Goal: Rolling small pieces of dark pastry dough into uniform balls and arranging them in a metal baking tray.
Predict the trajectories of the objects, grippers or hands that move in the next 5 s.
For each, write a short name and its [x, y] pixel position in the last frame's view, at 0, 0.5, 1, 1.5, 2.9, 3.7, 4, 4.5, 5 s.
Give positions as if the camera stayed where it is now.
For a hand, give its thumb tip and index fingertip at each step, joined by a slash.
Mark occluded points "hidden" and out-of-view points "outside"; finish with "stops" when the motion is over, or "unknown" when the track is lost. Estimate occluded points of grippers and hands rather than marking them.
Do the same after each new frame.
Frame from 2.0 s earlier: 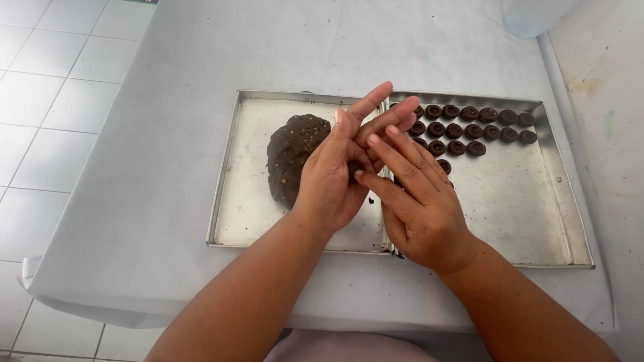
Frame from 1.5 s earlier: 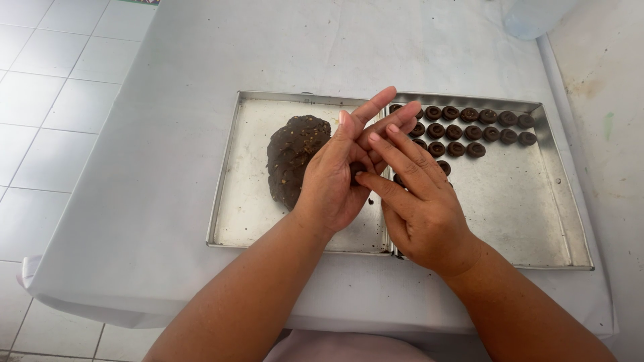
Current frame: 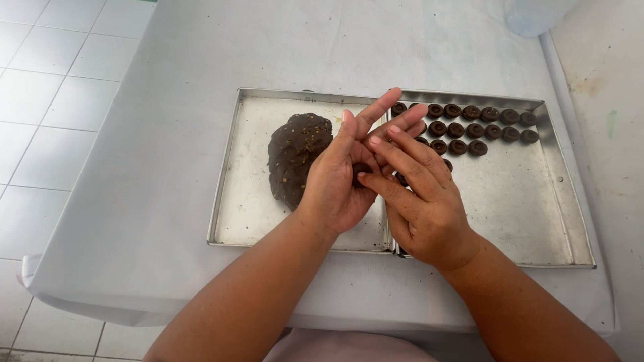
dimpled dark dough ball: [361, 174] [364, 175] [362, 176] [361, 177] [486, 155] [455, 249] [453, 248] hidden hidden
left hand: [348, 109]/[400, 93] [350, 110]/[403, 95] [346, 111]/[401, 95] [343, 110]/[399, 95] [321, 108]/[384, 87] [324, 109]/[381, 89] [320, 108]/[379, 88] [282, 96]/[337, 65] [280, 94]/[335, 63]
right hand: [393, 178]/[361, 173] [401, 178]/[370, 179] [411, 173]/[376, 173] [412, 175]/[377, 175] [495, 160]/[502, 141] [458, 248]/[452, 241] [462, 246]/[450, 238] [411, 216]/[385, 199] [378, 207]/[362, 206]

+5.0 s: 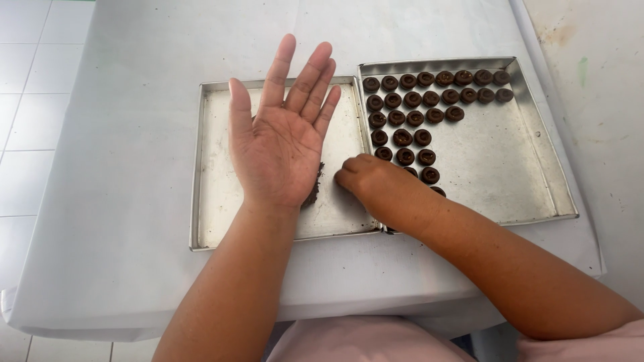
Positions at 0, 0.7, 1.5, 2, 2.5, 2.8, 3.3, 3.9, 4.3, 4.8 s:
small dark dough ball: hidden hidden [339, 146] hidden hidden hidden hidden hidden [329, 160] [337, 121]
left hand: [236, 81]/[293, 40] [247, 83]/[304, 45] [247, 84]/[303, 46] [241, 84]/[299, 45] [244, 84]/[301, 44] [239, 84]/[297, 45] [244, 86]/[301, 47] [236, 84]/[293, 44] [233, 82]/[290, 44] [253, 85]/[298, 54]
right hand: [363, 187]/[347, 188] [321, 182]/[315, 173] [340, 149]/[325, 143] [324, 142]/[316, 144] [323, 135]/[324, 149] [335, 118]/[339, 115] [357, 139]/[343, 150] [345, 162]/[334, 169] [321, 165]/[314, 161] [345, 125]/[328, 110]

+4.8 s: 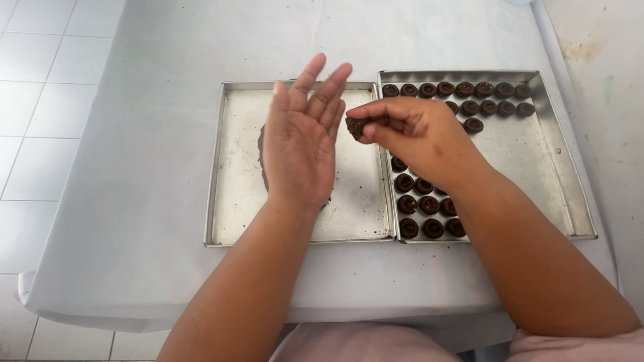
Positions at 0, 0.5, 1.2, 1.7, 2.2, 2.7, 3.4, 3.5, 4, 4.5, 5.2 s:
small dark dough ball: [357, 127] [335, 154] hidden hidden hidden hidden hidden hidden [335, 144] hidden hidden
left hand: [278, 87]/[323, 58] [307, 89]/[361, 70] [302, 89]/[359, 68] [272, 89]/[343, 51] [264, 88]/[328, 49] [289, 90]/[364, 61] [296, 90]/[365, 64] [288, 86]/[360, 60] [269, 84]/[339, 49] [279, 87]/[346, 55] [261, 82]/[328, 45]
right hand: [365, 131]/[349, 114] [361, 158]/[337, 138] [343, 178]/[324, 155] [341, 182]/[325, 152] [321, 233]/[301, 188] [330, 195]/[311, 154] [328, 217]/[306, 175] [338, 186]/[329, 138] [347, 188]/[340, 137] [335, 232]/[311, 184] [351, 196]/[336, 147]

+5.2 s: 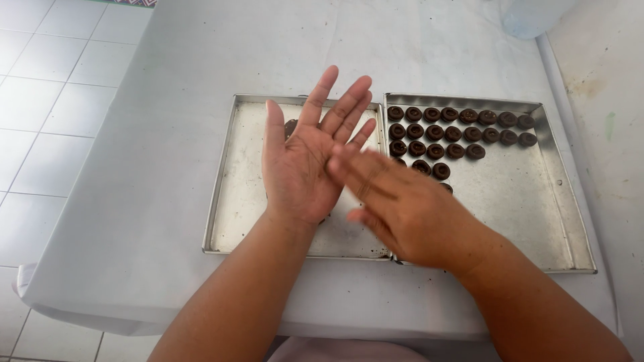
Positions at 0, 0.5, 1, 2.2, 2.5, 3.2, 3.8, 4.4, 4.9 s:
left hand: [271, 101]/[337, 70] [290, 104]/[355, 80] [315, 110]/[386, 94] [312, 107]/[379, 94] [313, 110]/[380, 92] [293, 107]/[356, 84] [311, 106]/[368, 89] [315, 110]/[373, 88] [321, 111]/[379, 92]
right hand: [349, 214]/[338, 166] [331, 243]/[312, 188] [328, 221]/[320, 168] [342, 206]/[337, 154] [328, 229]/[314, 176] [330, 239]/[312, 191] [385, 184]/[349, 170] [380, 183]/[346, 178] [391, 173]/[361, 173]

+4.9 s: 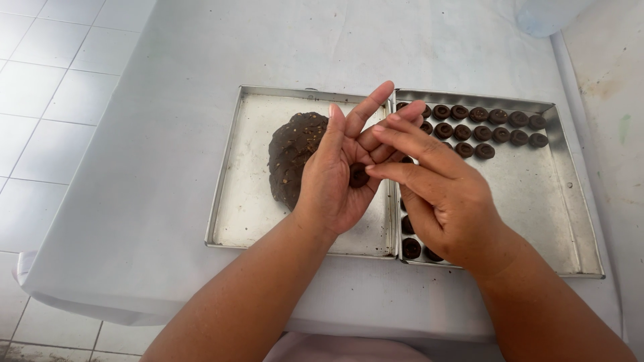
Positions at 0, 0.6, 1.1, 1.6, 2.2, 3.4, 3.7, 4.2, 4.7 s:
small dark dough ball: [358, 175] [362, 178] [360, 178] [362, 177] [360, 176] [367, 186] [370, 194] [549, 123] hidden
left hand: [333, 105]/[392, 86] [340, 106]/[400, 89] [336, 106]/[399, 89] [336, 105]/[399, 88] [336, 106]/[396, 89] [331, 108]/[411, 88] [336, 110]/[412, 93] [310, 106]/[368, 82] [310, 109]/[367, 86]
right hand: [403, 171]/[372, 169] [388, 174]/[363, 178] [393, 176]/[361, 176] [399, 177]/[369, 178] [399, 172]/[368, 173] [382, 183]/[364, 161] [371, 196]/[370, 188] [549, 125]/[576, 94] [525, 148]/[523, 141]

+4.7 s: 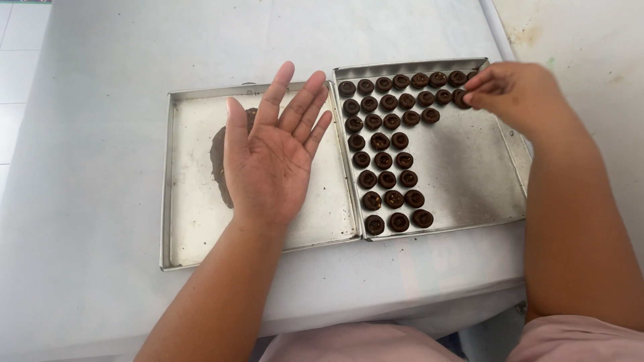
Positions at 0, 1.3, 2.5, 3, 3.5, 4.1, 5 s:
small dark dough scrap: hidden hidden hidden hidden [301, 167] [269, 138] [271, 143]
left hand: [232, 102]/[291, 67] [188, 94]/[245, 51] [182, 92]/[241, 47] [192, 90]/[252, 49] [195, 91]/[254, 50] [215, 89]/[273, 58] [220, 89]/[270, 61]
right hand: [466, 102]/[464, 96] [410, 111]/[393, 97] [331, 169]/[290, 168] [334, 164]/[298, 155] [334, 161]/[297, 161] [317, 152]/[275, 143] [325, 157]/[265, 154]

